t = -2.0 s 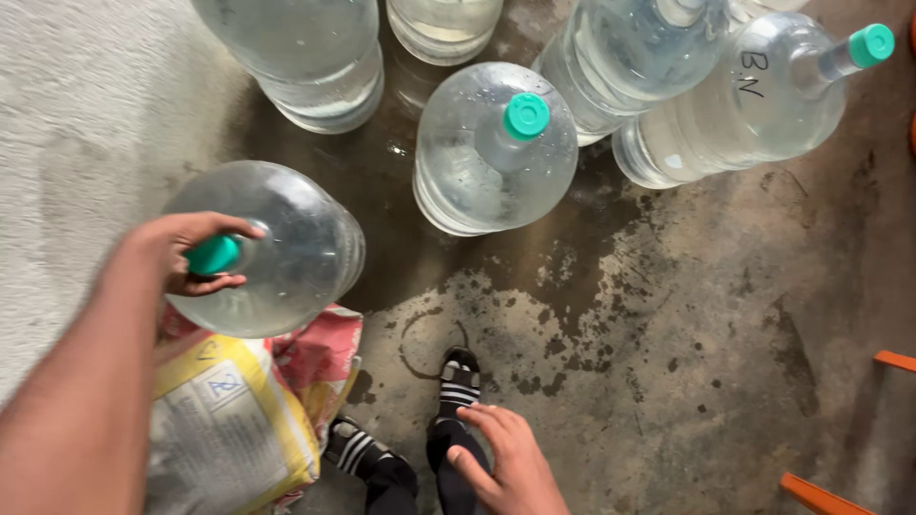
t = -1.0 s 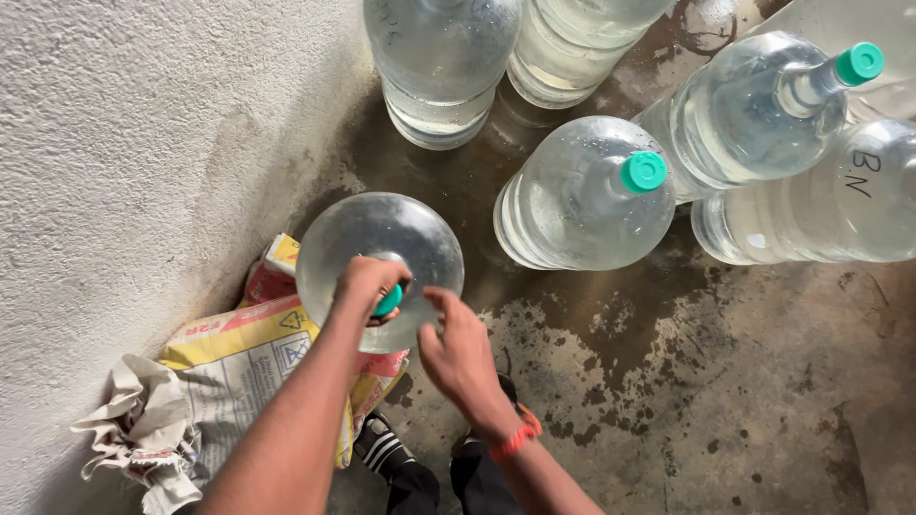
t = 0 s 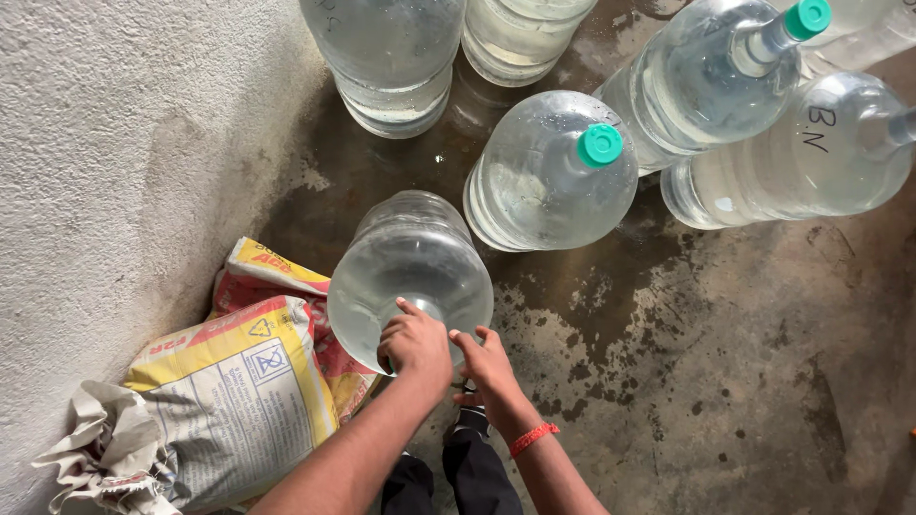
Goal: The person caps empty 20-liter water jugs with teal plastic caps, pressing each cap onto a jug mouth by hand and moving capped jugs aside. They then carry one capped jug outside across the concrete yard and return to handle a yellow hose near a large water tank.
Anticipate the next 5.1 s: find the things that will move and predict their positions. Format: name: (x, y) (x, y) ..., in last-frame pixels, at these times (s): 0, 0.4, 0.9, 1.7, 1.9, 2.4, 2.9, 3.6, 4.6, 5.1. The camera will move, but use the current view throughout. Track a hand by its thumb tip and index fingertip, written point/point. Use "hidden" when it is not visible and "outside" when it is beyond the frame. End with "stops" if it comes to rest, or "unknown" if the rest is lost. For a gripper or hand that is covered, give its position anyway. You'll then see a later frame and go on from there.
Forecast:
clear 20-liter water jug with teal cap: (411, 279) (420, 284) (409, 276) (429, 327) (434, 345) (484, 363) (569, 348) (593, 351) (575, 345) (571, 348)
left hand: (432, 339)/(396, 298) (421, 349)/(409, 306) (425, 319)/(406, 327) (425, 443)/(424, 437) (426, 465)/(412, 467) (442, 461)/(428, 454) (554, 368)/(545, 356) (586, 334)/(574, 341) (564, 324)/(532, 322) (551, 327)/(507, 321)
right hand: (452, 334)/(478, 329) (473, 356)/(478, 358) (469, 371)/(465, 380) (403, 438)/(397, 442) (407, 449)/(392, 457) (453, 452)/(431, 437) (600, 409)/(555, 389) (595, 350)/(590, 334) (564, 333)/(555, 325) (540, 349)/(537, 337)

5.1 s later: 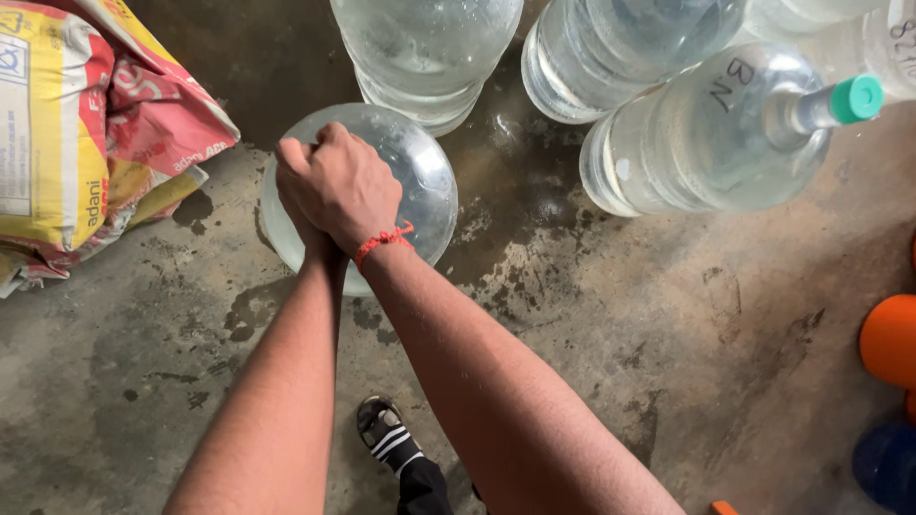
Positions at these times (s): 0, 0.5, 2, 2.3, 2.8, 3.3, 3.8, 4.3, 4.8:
clear 20-liter water jug with teal cap: (361, 199) (367, 201) (447, 262) (466, 272) (548, 291) (646, 268) (651, 274) stops
left hand: (343, 158)/(315, 150) (323, 229)/(381, 233) (459, 338)/(450, 352) (441, 372)/(417, 351) (514, 324)/(506, 303) (624, 246)/(639, 240) (673, 239)/(655, 237) (611, 252)/(614, 258) (626, 286)/(629, 291)
right hand: (288, 144)/(316, 156) (308, 168)/(334, 175) (492, 356)/(499, 338) (515, 384)/(505, 380) (516, 419)/(505, 419) (605, 430)/(593, 421) (701, 369)/(691, 357) (686, 245)/(654, 259) (673, 258)/(650, 283)

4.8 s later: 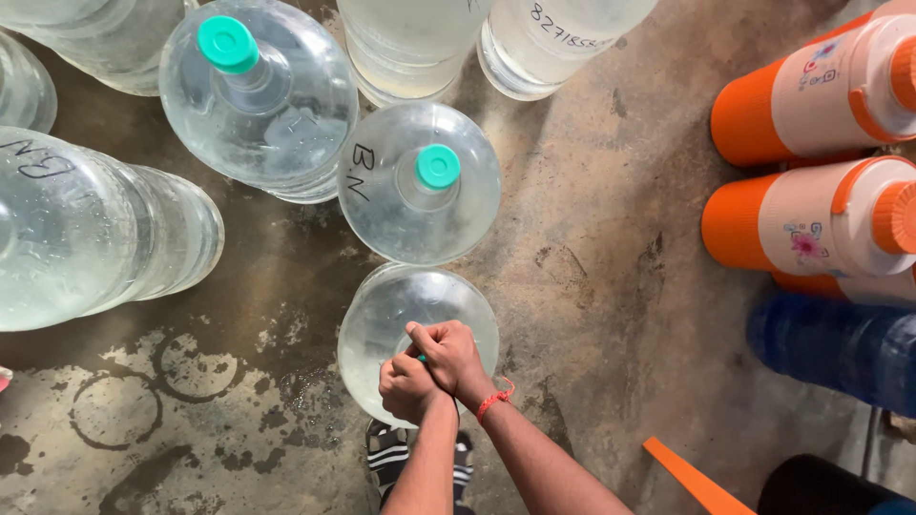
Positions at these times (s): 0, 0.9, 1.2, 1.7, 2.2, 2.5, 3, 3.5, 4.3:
clear 20-liter water jug with teal cap: (418, 340) (406, 341) (408, 340) (413, 348) (421, 348) (452, 357) (471, 339) (479, 348) (550, 288)
left hand: (397, 357)/(413, 353) (368, 352)/(375, 354) (368, 344)/(378, 344) (351, 330)/(301, 366) (380, 373)/(423, 350) (417, 362)/(445, 338) (502, 345)/(513, 351) (530, 391)/(532, 399) (588, 336)/(542, 330)
right hand: (410, 326)/(409, 351) (388, 319)/(391, 340) (390, 310)/(394, 330) (371, 336)/(363, 308) (400, 377)/(384, 363) (461, 386)/(447, 376) (578, 343)/(584, 298) (618, 368)/(614, 308) (657, 318)/(661, 266)

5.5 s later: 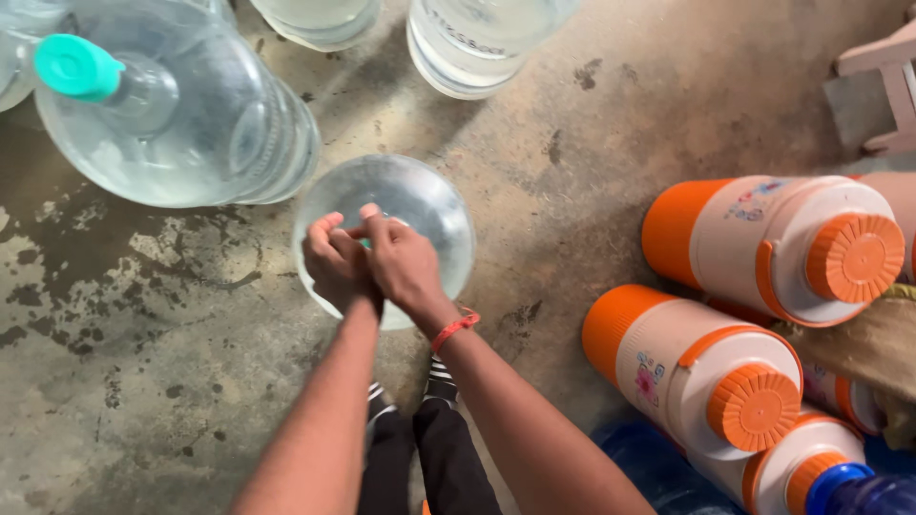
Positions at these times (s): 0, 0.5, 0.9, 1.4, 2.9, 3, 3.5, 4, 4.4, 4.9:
clear 20-liter water jug with teal cap: (384, 240) (392, 239) (395, 237) (396, 240) (446, 249) (449, 250) (490, 235) (517, 211) (576, 174) (596, 117)
left hand: (337, 228)/(339, 223) (376, 239)/(384, 244) (382, 241)/(389, 246) (351, 250)/(349, 245) (388, 293)/(414, 250) (391, 290)/(421, 251) (495, 255)/(516, 261) (548, 301)/(498, 289) (592, 236)/(561, 196) (619, 119)/(590, 110)
right hand: (368, 216)/(358, 230) (388, 228)/(389, 240) (391, 232)/(387, 239) (376, 234)/(377, 249) (432, 278)/(446, 228) (445, 287)/(460, 232) (533, 281)/(539, 239) (603, 301)/(627, 242) (637, 258)/(675, 189) (659, 198)/(686, 134)

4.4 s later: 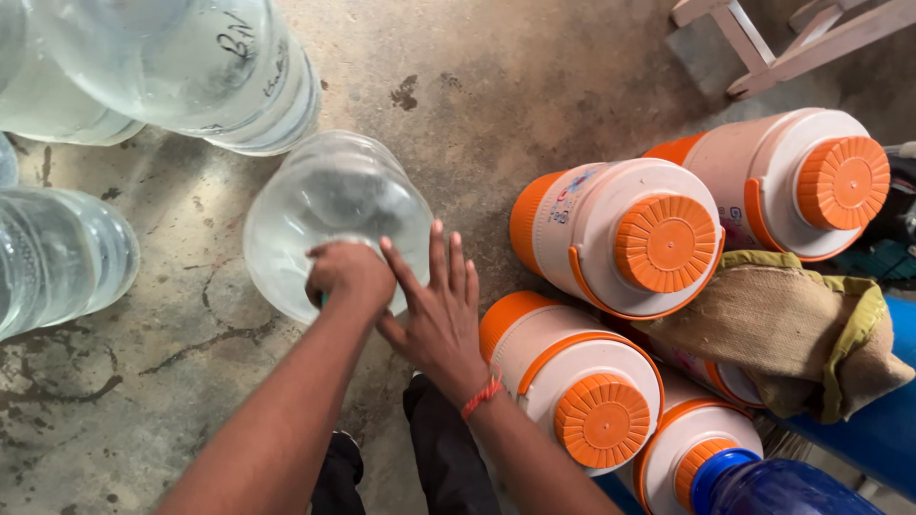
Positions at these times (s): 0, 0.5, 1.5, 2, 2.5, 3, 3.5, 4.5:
clear 20-liter water jug with teal cap: (339, 226) (321, 169) (316, 157) (319, 159) (305, 159) (298, 163) (290, 160) (320, 152)
left hand: (372, 287)/(334, 251) (346, 165)/(317, 161) (294, 172)/(319, 198) (319, 180)/(331, 196) (309, 188)/(316, 196) (285, 169)/(290, 173) (241, 174)/(246, 182) (240, 169)/(271, 178)
right hand: (380, 317)/(383, 241) (377, 251)/(386, 177) (269, 130)/(277, 161) (305, 131)/(308, 165) (296, 137)/(315, 163) (294, 128)/(313, 153) (250, 132)/(283, 160) (242, 129)/(285, 148)

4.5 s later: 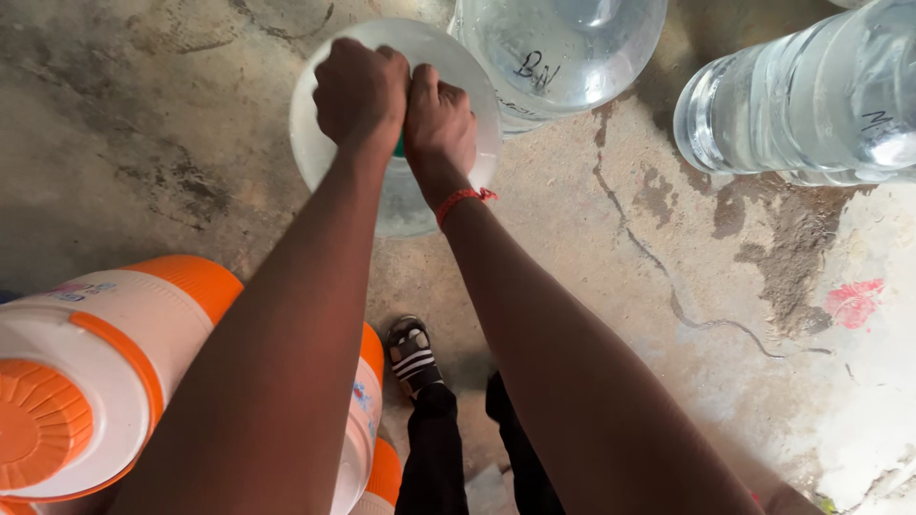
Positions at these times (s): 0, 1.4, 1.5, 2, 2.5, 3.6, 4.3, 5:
clear 20-liter water jug with teal cap: (396, 126) (437, 235) (446, 240) (463, 261) (538, 278) (661, 227) (657, 215) (651, 209)
left hand: (382, 30)/(372, 63) (454, 330)/(444, 332) (462, 342)/(452, 345) (465, 378)/(430, 381) (506, 382)/(483, 350) (692, 197)/(672, 200) (642, 178)/(640, 186) (618, 204)/(627, 211)
right hand: (426, 49)/(408, 89) (522, 385)/(542, 372) (521, 394)/(537, 381) (504, 385)/(500, 380) (554, 362)/(510, 369) (690, 308)/(685, 286) (669, 166)/(638, 196) (663, 174)/(640, 206)

